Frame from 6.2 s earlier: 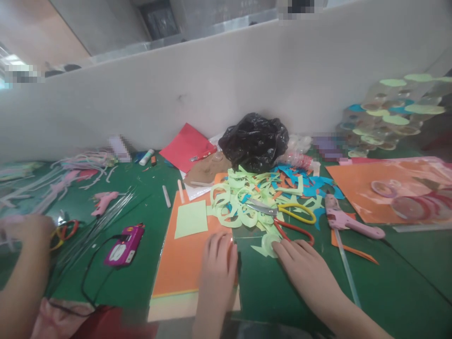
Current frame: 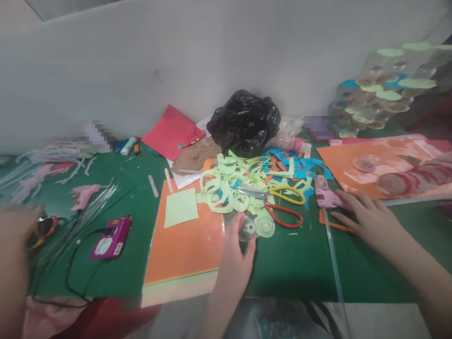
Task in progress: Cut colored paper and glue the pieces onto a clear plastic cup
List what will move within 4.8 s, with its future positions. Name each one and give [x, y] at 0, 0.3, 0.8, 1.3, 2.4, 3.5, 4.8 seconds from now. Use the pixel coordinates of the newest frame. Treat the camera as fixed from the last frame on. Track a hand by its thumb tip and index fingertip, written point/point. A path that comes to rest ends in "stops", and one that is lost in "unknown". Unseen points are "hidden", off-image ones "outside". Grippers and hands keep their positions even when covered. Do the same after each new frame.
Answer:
large pink hot glue gun: [331, 199] [335, 198] [376, 188] [319, 235] [303, 241] [305, 242] [301, 249]
right hand: [338, 212]/[334, 197] [340, 204]/[337, 194] [360, 203]/[357, 204] [310, 246]/[310, 253] [295, 258]/[292, 263] [295, 258]/[291, 265] [290, 261]/[287, 263]

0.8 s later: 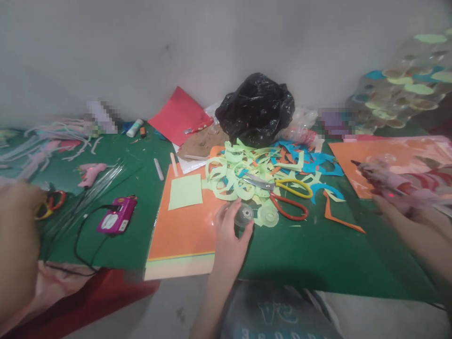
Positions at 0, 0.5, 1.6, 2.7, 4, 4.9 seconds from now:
large pink hot glue gun: [392, 183] [325, 226] [307, 231] [309, 233] [304, 239] [310, 238]
right hand: [370, 199]/[365, 201] [312, 237]/[311, 245] [296, 248]/[292, 252] [296, 247]/[291, 254] [291, 250]/[287, 251] [299, 246]/[293, 251]

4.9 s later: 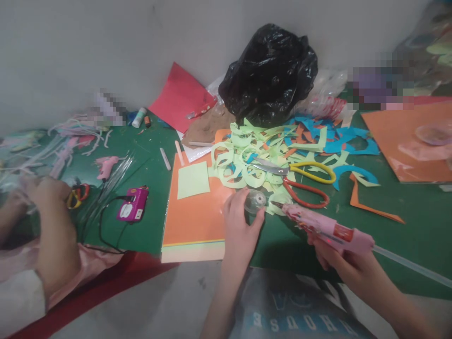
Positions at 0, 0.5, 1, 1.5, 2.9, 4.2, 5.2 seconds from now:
clear plastic cup: [256, 202] [254, 203] [266, 204] [297, 214] [292, 199] [290, 199] [285, 199]
large pink hot glue gun: [330, 230] [378, 180] [375, 185] stops
left hand: [258, 209]/[250, 192] [257, 208]/[249, 192] [270, 213]/[260, 195] [307, 224]/[290, 199] [254, 208]/[256, 197] [256, 209]/[259, 200] [258, 210]/[260, 200]
right hand: [316, 238]/[309, 241] [374, 190]/[381, 187] [376, 201]/[381, 193] [311, 216]/[308, 228] [303, 216]/[295, 212] [301, 214]/[291, 210] [278, 207]/[282, 183]

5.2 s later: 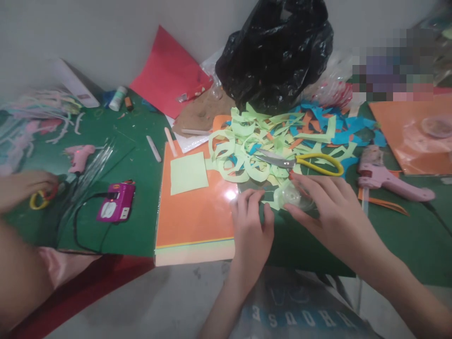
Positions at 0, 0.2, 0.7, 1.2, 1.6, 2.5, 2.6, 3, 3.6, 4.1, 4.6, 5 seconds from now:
left hand: [264, 207]/[266, 195] [264, 206]/[265, 195] [264, 206]/[265, 195] [263, 207]/[266, 196] [281, 212]/[277, 195] [283, 204]/[279, 191] [283, 204]/[279, 191] [283, 204]/[278, 194] [286, 206]/[278, 191] [286, 206]/[278, 191] [289, 206]/[278, 191] [285, 208]/[279, 192]
right hand: [288, 204]/[292, 177] [287, 204]/[291, 176] [286, 203]/[290, 176] [287, 203]/[291, 176] [287, 203]/[293, 176] [286, 201]/[295, 178] [286, 202]/[295, 178] [286, 203]/[294, 175] [287, 204]/[296, 177] [287, 201]/[297, 179] [286, 213]/[317, 167] [291, 206]/[298, 179]

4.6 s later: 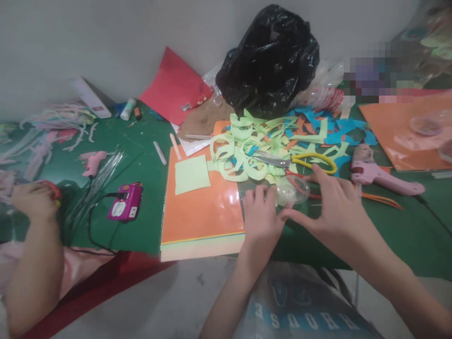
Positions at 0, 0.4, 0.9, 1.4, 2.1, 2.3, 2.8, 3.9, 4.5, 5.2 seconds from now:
left hand: [286, 203]/[275, 189] [282, 204]/[276, 190] [282, 205]/[275, 189] [283, 205]/[275, 189] [283, 205]/[275, 189] [283, 204]/[274, 189] [252, 205]/[247, 192] [210, 96]/[209, 95] [192, 95]/[199, 95] [203, 96]/[203, 94]
right hand: [282, 207]/[308, 164] [285, 200]/[292, 175] [286, 199]/[293, 177] [285, 198]/[293, 179] [289, 205]/[307, 172] [293, 206]/[306, 170] [346, 206]/[341, 202] [377, 198]/[375, 209] [364, 195]/[362, 203] [365, 193]/[359, 204]

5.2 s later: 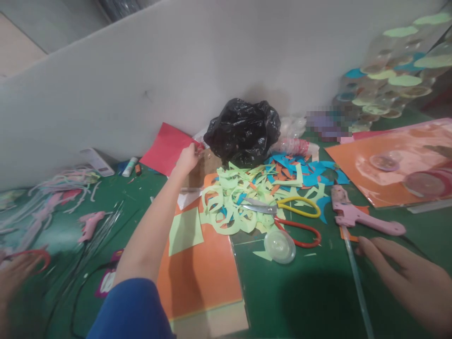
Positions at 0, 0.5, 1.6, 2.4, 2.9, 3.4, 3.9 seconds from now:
small round clear plastic lid: [198, 149] [201, 150] [214, 168] [274, 237] [279, 235] stops
left hand: [197, 154]/[197, 152] [199, 157]/[201, 152] [209, 172]/[205, 170] [260, 241]/[262, 243] [263, 257]/[276, 257] [271, 263]/[284, 257] [269, 263]/[280, 260]
right hand: [355, 243]/[356, 253] [367, 248]/[364, 258] [370, 257]/[358, 258] [380, 263]/[364, 264] [376, 259]/[363, 263] [371, 256]/[363, 264] [368, 258]/[358, 263]

